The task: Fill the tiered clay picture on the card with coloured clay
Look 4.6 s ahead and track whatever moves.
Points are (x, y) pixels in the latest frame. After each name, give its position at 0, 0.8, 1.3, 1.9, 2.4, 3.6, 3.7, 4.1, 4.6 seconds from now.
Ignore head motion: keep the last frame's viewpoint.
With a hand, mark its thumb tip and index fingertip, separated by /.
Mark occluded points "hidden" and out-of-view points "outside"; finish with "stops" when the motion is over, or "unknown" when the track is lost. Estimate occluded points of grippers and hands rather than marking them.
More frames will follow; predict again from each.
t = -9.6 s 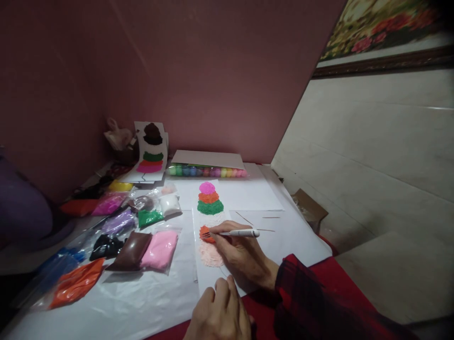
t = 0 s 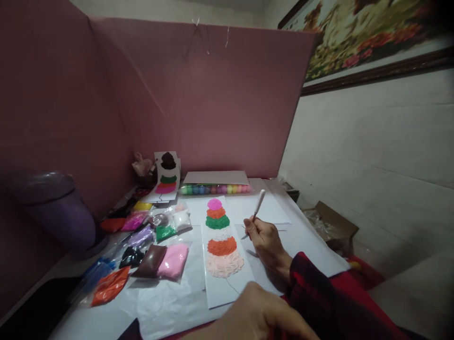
white pen-shaped clay tool: (257, 209) (258, 204) (245, 215) stops
right hand: (247, 219)/(248, 235) (261, 209)/(261, 221) (251, 217)/(252, 221) (245, 225)/(238, 226) (246, 225)/(239, 227) (244, 227)/(238, 228) (244, 226)/(239, 228) (243, 227)/(239, 230) (236, 237)/(229, 223)

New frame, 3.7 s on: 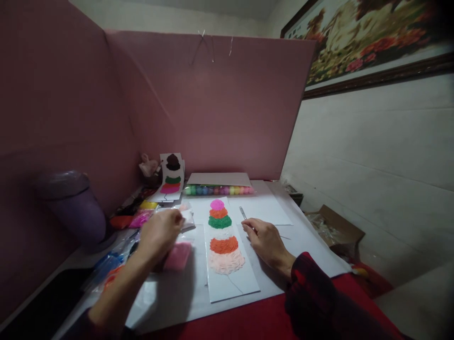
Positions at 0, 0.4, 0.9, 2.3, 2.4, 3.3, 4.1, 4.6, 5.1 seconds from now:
black pen: hidden hidden (229, 219) (265, 226) (266, 226) (265, 232) (265, 234) (263, 223) (254, 249)
left hand: (184, 222)/(184, 227) (140, 226)/(144, 229) (214, 224)/(218, 227) (182, 196)/(181, 195) (181, 198)/(177, 195) (166, 195)/(166, 197) (169, 196)/(168, 198) (211, 228)/(208, 232) (226, 293)/(230, 299)
right hand: (246, 226)/(241, 227) (245, 227)/(241, 229) (237, 235)/(231, 222) (263, 213)/(259, 229) (261, 214)/(258, 230) (254, 225)/(254, 241) (254, 226)/(252, 242) (246, 224)/(250, 227) (241, 248)/(246, 255)

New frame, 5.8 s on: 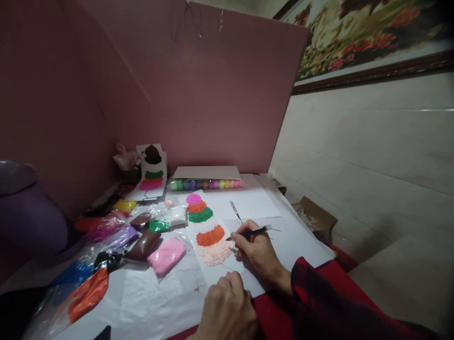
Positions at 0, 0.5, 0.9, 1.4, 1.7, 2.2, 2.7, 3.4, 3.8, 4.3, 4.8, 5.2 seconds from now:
left hand: (241, 292)/(240, 297) (249, 286)/(240, 292) unknown
right hand: (231, 230)/(239, 234) (228, 234)/(236, 241) (227, 236)/(236, 239) (230, 244)/(235, 246) (230, 246)/(234, 248) stops

